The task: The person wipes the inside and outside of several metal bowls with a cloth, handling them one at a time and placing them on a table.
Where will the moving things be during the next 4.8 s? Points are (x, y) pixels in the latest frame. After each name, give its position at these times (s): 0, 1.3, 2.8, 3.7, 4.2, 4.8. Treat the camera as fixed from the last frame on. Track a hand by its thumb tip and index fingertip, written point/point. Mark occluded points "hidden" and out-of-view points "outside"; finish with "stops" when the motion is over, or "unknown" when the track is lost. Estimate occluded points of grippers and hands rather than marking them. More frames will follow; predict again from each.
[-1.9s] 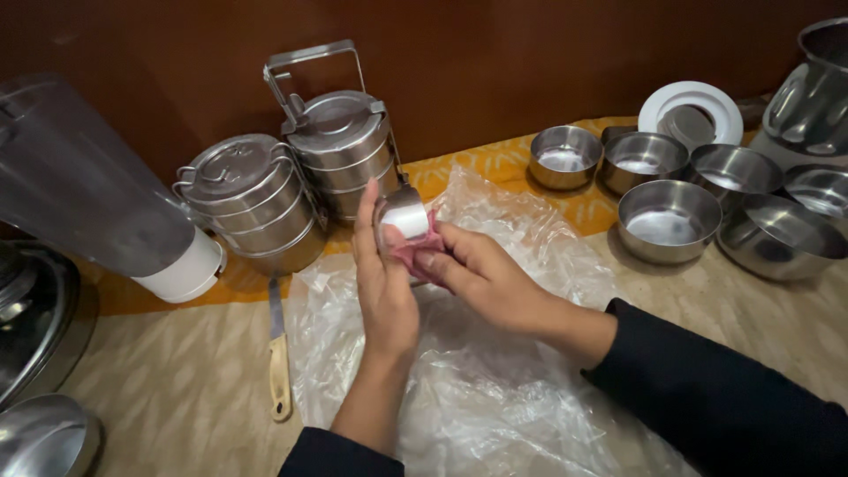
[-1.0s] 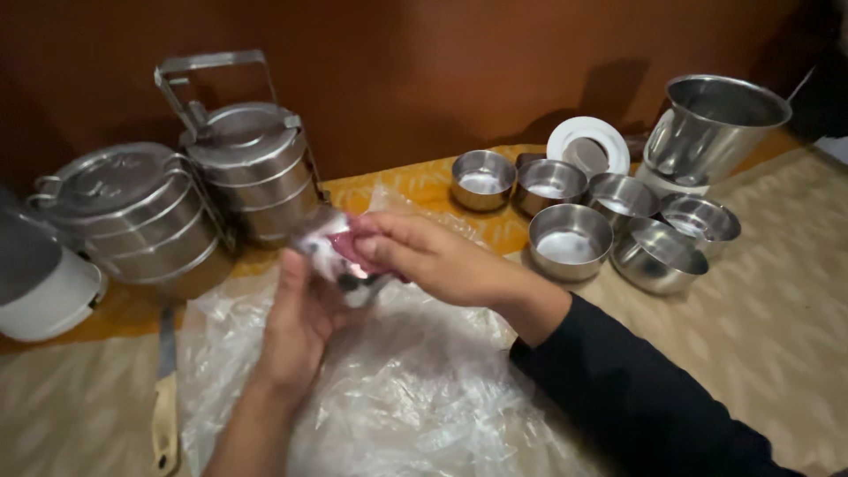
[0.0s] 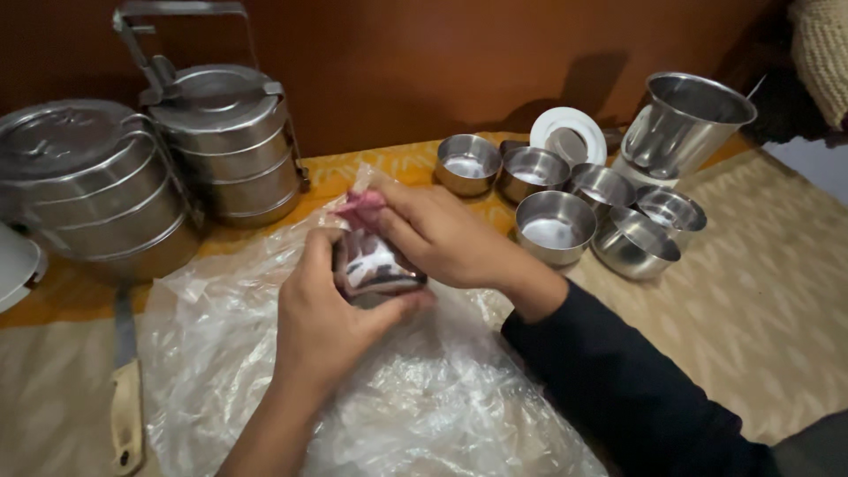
small steel bowl: (376, 261) (321, 261) (391, 161) (433, 148) (444, 170) (456, 194)
pink cloth: (360, 208) (347, 257) (416, 93) (483, 134) (465, 125) (497, 181)
left hand: (427, 300)/(350, 239) (376, 279)/(307, 268) (346, 91)/(374, 93) (386, 87)/(403, 107) (384, 102)/(422, 116) (409, 112)/(419, 175)
right hand: (377, 216)/(363, 208) (378, 267)/(340, 224) (448, 172)/(416, 113) (459, 178)/(455, 92) (426, 217)/(415, 129) (508, 106)/(488, 161)

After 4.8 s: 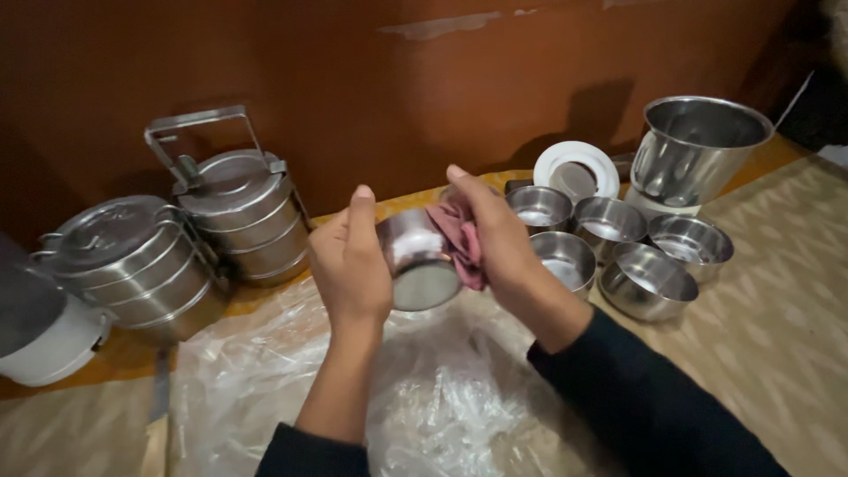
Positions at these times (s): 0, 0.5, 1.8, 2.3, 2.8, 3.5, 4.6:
small steel bowl: (420, 258) (420, 245) (411, 263) (423, 262) (421, 231) (455, 219) (429, 190)
pink cloth: (460, 241) (482, 239) (446, 264) (492, 238) (489, 235) (507, 186) (457, 232)
left hand: (367, 192)/(383, 246) (319, 218)/(377, 213) (304, 199)/(394, 204) (362, 217)/(418, 178) (358, 232)/(427, 196) (417, 195)/(436, 163) (456, 217)/(471, 204)
right hand: (461, 173)/(450, 223) (489, 186)/(458, 200) (449, 204)/(443, 266) (514, 179)/(494, 212) (503, 193)/(466, 178) (515, 142)/(482, 142) (483, 211)/(457, 170)

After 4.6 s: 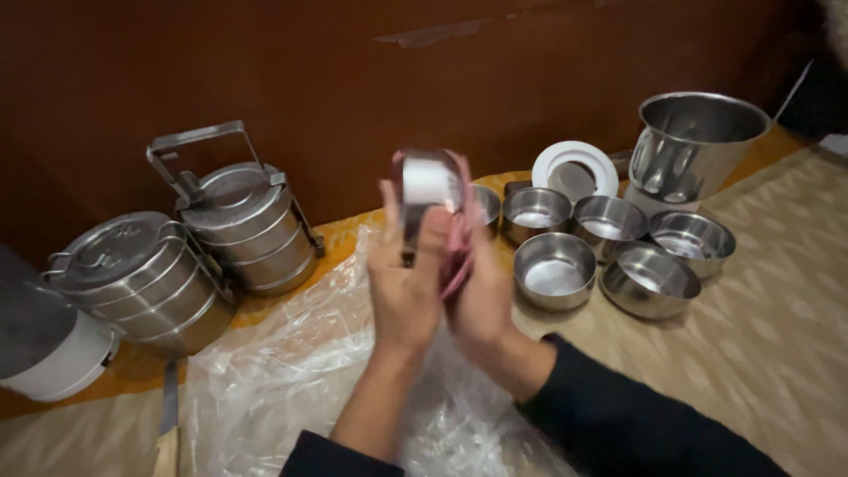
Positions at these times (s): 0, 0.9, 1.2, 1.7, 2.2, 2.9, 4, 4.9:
small steel bowl: (428, 199) (404, 331) (392, 331) (374, 328) (366, 325) (342, 344) (353, 343) (353, 336)
pink cloth: (457, 238) (374, 314) (325, 301) (362, 315) (374, 321) hidden (401, 329) (381, 329)
left hand: (453, 225)/(469, 210) (367, 325)/(341, 294) (298, 312)/(282, 295) (337, 319)/(298, 304) (403, 370)/(393, 335) (383, 367)/(362, 379) (380, 341)/(385, 345) (422, 391)/(385, 353)
right hand: (482, 218)/(455, 177) (400, 249)/(371, 279) (416, 366)/(398, 273) (384, 388)/(364, 287) (396, 372)/(364, 287) (370, 377)/(340, 305) (380, 384)/(351, 300) (378, 381)/(355, 292)

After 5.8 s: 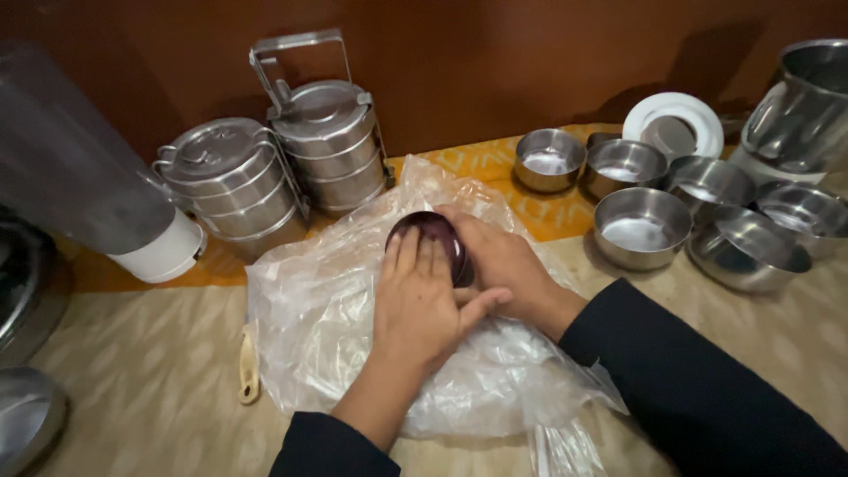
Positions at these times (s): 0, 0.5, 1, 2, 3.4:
small steel bowl: (428, 246) (486, 206) (754, 151) (534, 195) (584, 183)
pink cloth: (432, 236) (405, 277) (345, 291) stops
left hand: (503, 294)/(435, 239) (425, 242)/(406, 229) (486, 265)/(479, 228) (500, 176)/(499, 188) (584, 159)/(545, 145)
right hand: (446, 291)/(443, 206) (480, 263)/(508, 145) (696, 216)/(830, 90) (723, 193)/(730, 155) (676, 212)/(707, 152)

